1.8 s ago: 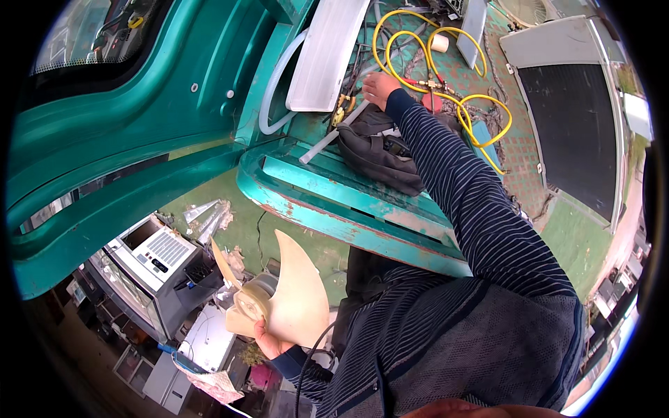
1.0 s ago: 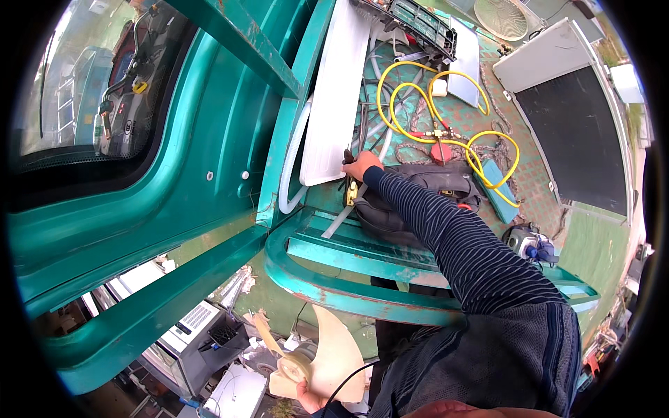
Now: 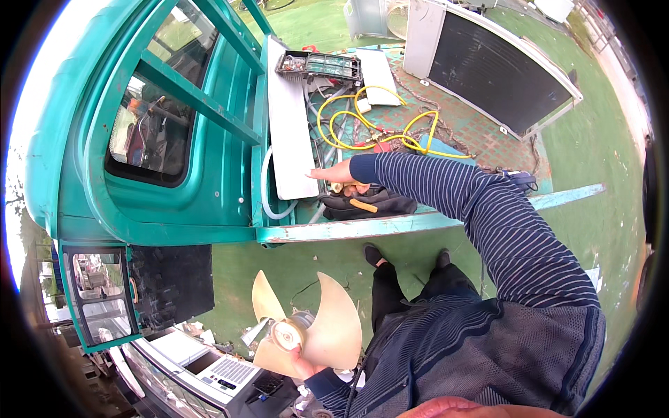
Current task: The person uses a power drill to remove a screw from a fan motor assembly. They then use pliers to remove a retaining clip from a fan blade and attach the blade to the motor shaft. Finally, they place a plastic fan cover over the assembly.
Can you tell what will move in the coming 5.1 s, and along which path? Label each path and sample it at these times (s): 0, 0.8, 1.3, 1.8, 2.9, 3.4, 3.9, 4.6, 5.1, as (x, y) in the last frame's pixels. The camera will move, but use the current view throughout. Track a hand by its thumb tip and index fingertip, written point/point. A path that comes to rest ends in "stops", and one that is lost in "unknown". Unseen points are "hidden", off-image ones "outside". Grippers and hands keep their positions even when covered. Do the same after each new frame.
beige three-blade plastic fan: (291, 333) (539, 246) (635, 215) (634, 233) (639, 159) (622, 108) (595, 48) outside outside
yellow-handled pliers: (340, 186) (635, 255) hidden (639, 256) (645, 175) (630, 120) (605, 60) outside outside
small round gray fan motor with wire: (302, 320) (580, 243) hidden hidden hidden hidden hidden hidden hidden
left hand: (294, 346)/(300, 331) (577, 295)/(566, 257) (629, 220)/(626, 206) (630, 234)/(628, 227) unknown
right hand: (309, 174)/(341, 189) (621, 234)/(614, 232) (641, 235)/(629, 242) (637, 246)/(630, 251) (645, 169)/(643, 172) (628, 116)/(627, 119) (603, 56)/(602, 59) outside outside

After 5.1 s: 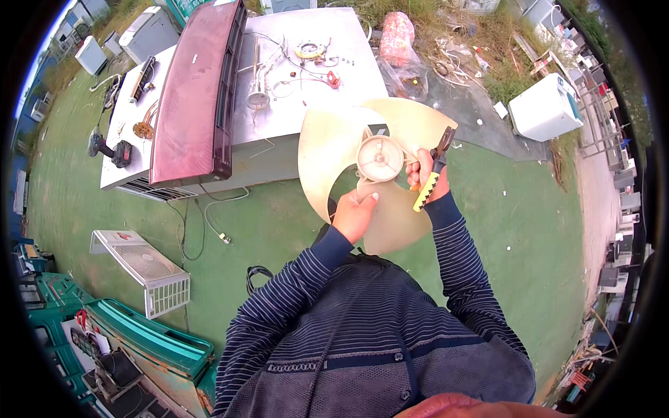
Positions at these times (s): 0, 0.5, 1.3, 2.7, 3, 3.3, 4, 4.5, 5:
beige three-blade plastic fan: (379, 159) (377, 107) (378, 121) (361, 95) (368, 83) (368, 83) (356, 98) (350, 100) (349, 101)
yellow-handled pliers: (435, 170) (420, 114) (422, 118) (401, 85) (401, 73) (408, 66) (372, 51) (366, 63) (368, 67)
left hand: (376, 195)/(380, 193) (380, 129)/(377, 141) (332, 91)/(333, 85) (398, 93)/(394, 97) (413, 83)/(414, 91) (409, 73)/(419, 84) (386, 93)/(388, 104) (377, 81)/(378, 91) (376, 84)/(384, 89)
right hand: (418, 149)/(417, 164) (401, 101)/(403, 113) (399, 109)/(397, 113) (393, 82)/(397, 87) (406, 79)/(402, 72) (436, 95)/(415, 67) (366, 41)/(356, 39) (364, 50)/(346, 46) (366, 52)/(349, 55)

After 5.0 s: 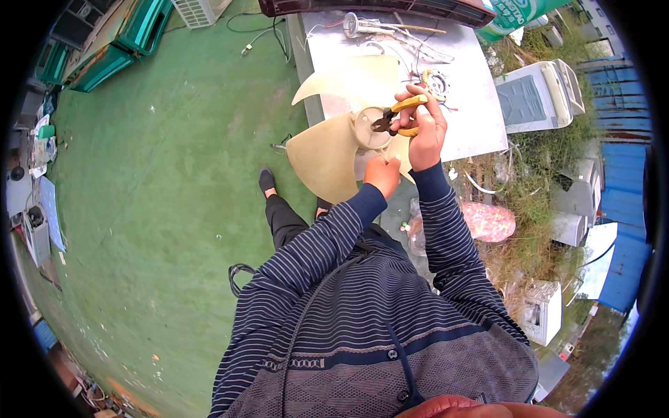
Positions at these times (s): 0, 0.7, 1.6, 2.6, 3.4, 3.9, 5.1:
left hand: (397, 157)/(394, 170) (389, 169)/(384, 183) (349, 162)/(345, 166) (411, 195)/(411, 176) (295, 184)/(297, 179) (373, 206)/(372, 192) (248, 134)/(242, 131)
right hand: (418, 110)/(409, 87) (417, 112)/(414, 76) (405, 110)/(404, 101) (398, 106)/(392, 92) (403, 112)/(399, 96) (406, 109)/(403, 93) (402, 104)/(398, 90)

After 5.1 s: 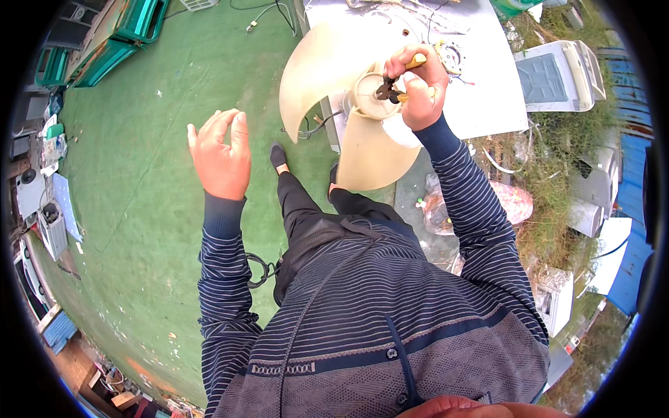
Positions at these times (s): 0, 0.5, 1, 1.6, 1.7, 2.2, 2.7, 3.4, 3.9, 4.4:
beige three-blade plastic fan: (375, 96) (374, 96) (372, 96) (369, 91) (369, 90) (378, 97) (373, 98) (360, 103) (375, 107) (376, 85)
yellow-handled pliers: (400, 85) (398, 84) (397, 83) (400, 83) (399, 83) (459, 78) (474, 116) (469, 107) stops
left hand: (239, 116)/(235, 113) (279, 155)/(277, 151) (367, 174)/(367, 160) (253, 16)/(240, 3) (280, 48)/(272, 34) (371, 138)/(358, 108) (351, 117)/(344, 88) (347, 96)/(343, 98) (360, 103)/(358, 106) (362, 78)/(364, 83)
right hand: (409, 78)/(403, 62) (413, 79)/(408, 61) (416, 77)/(402, 60) (417, 77)/(402, 61) (418, 76)/(403, 59) (495, 82)/(488, 57) (500, 124)/(495, 116) (478, 98)/(487, 100) (374, 111)/(392, 100) (377, 85)/(393, 78)

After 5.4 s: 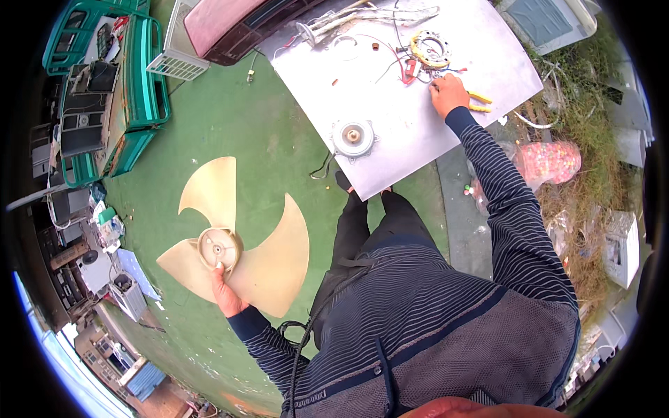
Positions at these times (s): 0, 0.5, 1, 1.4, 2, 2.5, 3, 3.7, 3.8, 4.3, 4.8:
beige three-blade plastic fan: (218, 250) (217, 233) (182, 213) (159, 188) (111, 156) (92, 148) (85, 135) (93, 122) (93, 122) (105, 121) (106, 119)
left hand: (216, 266)/(222, 252) (217, 247)/(220, 238) (180, 224)/(183, 219) (161, 196)/(161, 195) (113, 164)/(107, 163) (92, 152)/(89, 153) (86, 147)/(81, 146) (66, 173)/(67, 171) (63, 172)/(64, 170) (96, 122)/(99, 126) (100, 118)/(102, 122)
right hand: (431, 88)/(435, 86) (421, 96)/(425, 97) (349, 78)/(357, 79) (208, 139)/(206, 141) (112, 144)/(118, 159) (91, 140)/(96, 149) (87, 128)/(92, 131) (91, 116)/(94, 121) (92, 117)/(95, 121) (105, 114)/(107, 116) (105, 116)/(108, 116)

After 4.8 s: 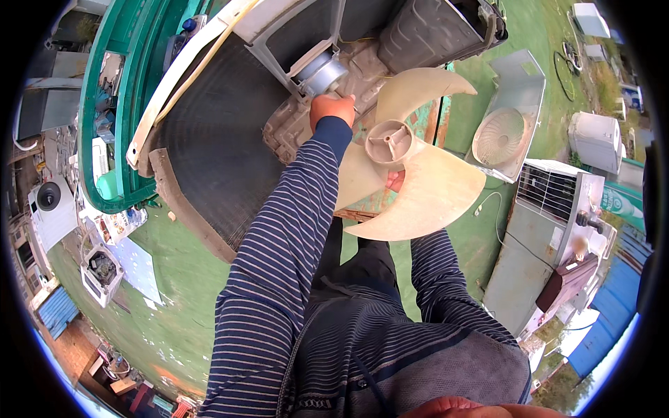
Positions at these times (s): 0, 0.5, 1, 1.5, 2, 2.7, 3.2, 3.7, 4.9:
beige three-blade plastic fan: (389, 144) (383, 141) (377, 136) (384, 143) (386, 163) (410, 178) (411, 190) (415, 192) (420, 175)
left hand: (349, 97)/(344, 109) (351, 102)/(353, 109) (353, 104)/(353, 115) (386, 133)/(374, 145) (399, 170)/(389, 158) (413, 208)/(404, 168) (415, 223)/(413, 186) (416, 223)/(415, 179) (440, 203)/(397, 156)
right hand: (416, 157)/(400, 145) (411, 149)/(396, 137) (404, 146)/(391, 132) (400, 148)/(388, 129) (440, 181)/(403, 150) (441, 184)/(404, 171) (440, 202)/(405, 186) (445, 198)/(410, 183) (441, 178)/(410, 153)

